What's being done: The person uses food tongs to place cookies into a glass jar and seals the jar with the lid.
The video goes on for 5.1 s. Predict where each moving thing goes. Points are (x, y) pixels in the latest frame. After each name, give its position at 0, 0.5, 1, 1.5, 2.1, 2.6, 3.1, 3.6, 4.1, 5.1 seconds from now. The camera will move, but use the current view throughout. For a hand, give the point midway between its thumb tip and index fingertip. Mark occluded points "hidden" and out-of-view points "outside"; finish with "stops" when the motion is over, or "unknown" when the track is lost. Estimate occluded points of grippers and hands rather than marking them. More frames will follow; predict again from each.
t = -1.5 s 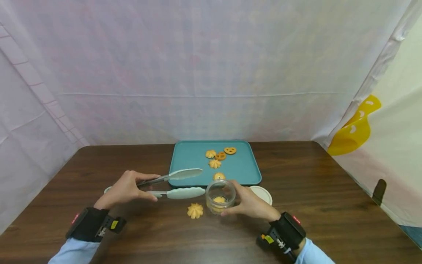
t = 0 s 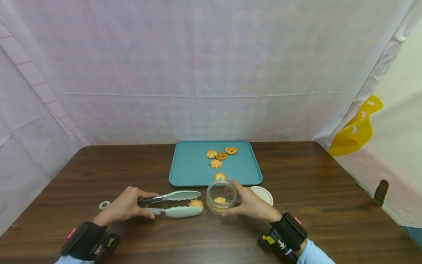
metal tongs with mint tips: (164, 205) (164, 203) (164, 188) (177, 180) (190, 189) (190, 190) (189, 189) (189, 180) (191, 169) (195, 168)
flower-shaped cookie: (196, 205) (196, 203) (197, 184) (211, 175) (223, 188) (223, 189) (220, 198) stops
left hand: (156, 205) (156, 203) (156, 190) (168, 182) (180, 189) (181, 190) (180, 190) (179, 182) (183, 172) (189, 170)

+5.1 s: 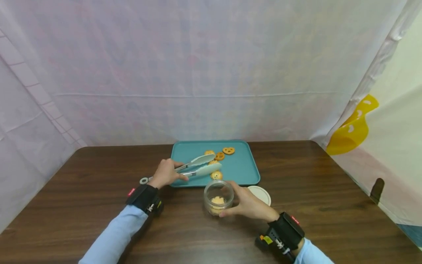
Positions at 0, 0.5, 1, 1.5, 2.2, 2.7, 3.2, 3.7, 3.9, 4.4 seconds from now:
metal tongs with mint tips: (193, 169) (192, 168) (189, 166) (190, 166) (189, 167) (185, 166) (182, 170) (180, 174) (181, 177) (184, 184)
flower-shaped cookie: (214, 164) (214, 164) (214, 164) (211, 161) (212, 162) (210, 162) (212, 167) (214, 173) (216, 177) (220, 189)
left hand: (186, 171) (184, 170) (183, 169) (183, 168) (182, 169) (178, 170) (173, 173) (171, 176) (172, 179) (175, 184)

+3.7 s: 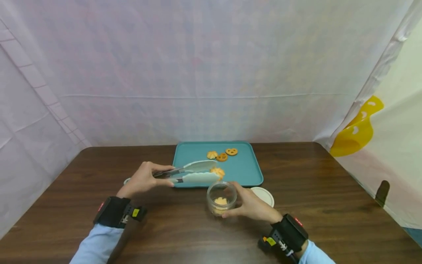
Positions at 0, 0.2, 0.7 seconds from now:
metal tongs with mint tips: (183, 175) (184, 177) (187, 185)
flower-shaped cookie: (218, 173) (219, 177) (224, 189)
left hand: (174, 177) (175, 179) (178, 184)

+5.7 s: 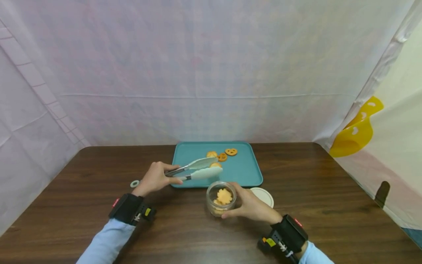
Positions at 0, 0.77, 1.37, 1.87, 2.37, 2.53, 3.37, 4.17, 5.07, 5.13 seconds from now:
metal tongs with mint tips: (189, 172) (190, 177) (188, 181) (189, 187) (189, 189) (189, 189) (188, 189) (188, 176) (188, 164) (188, 164)
round pale cookie: (216, 166) (221, 172) (221, 180) (222, 187) (222, 188) (222, 188) (221, 200) stops
left hand: (181, 175) (181, 178) (178, 182) (179, 187) (180, 189) (180, 189) (179, 189) (179, 178) (181, 166) (182, 166)

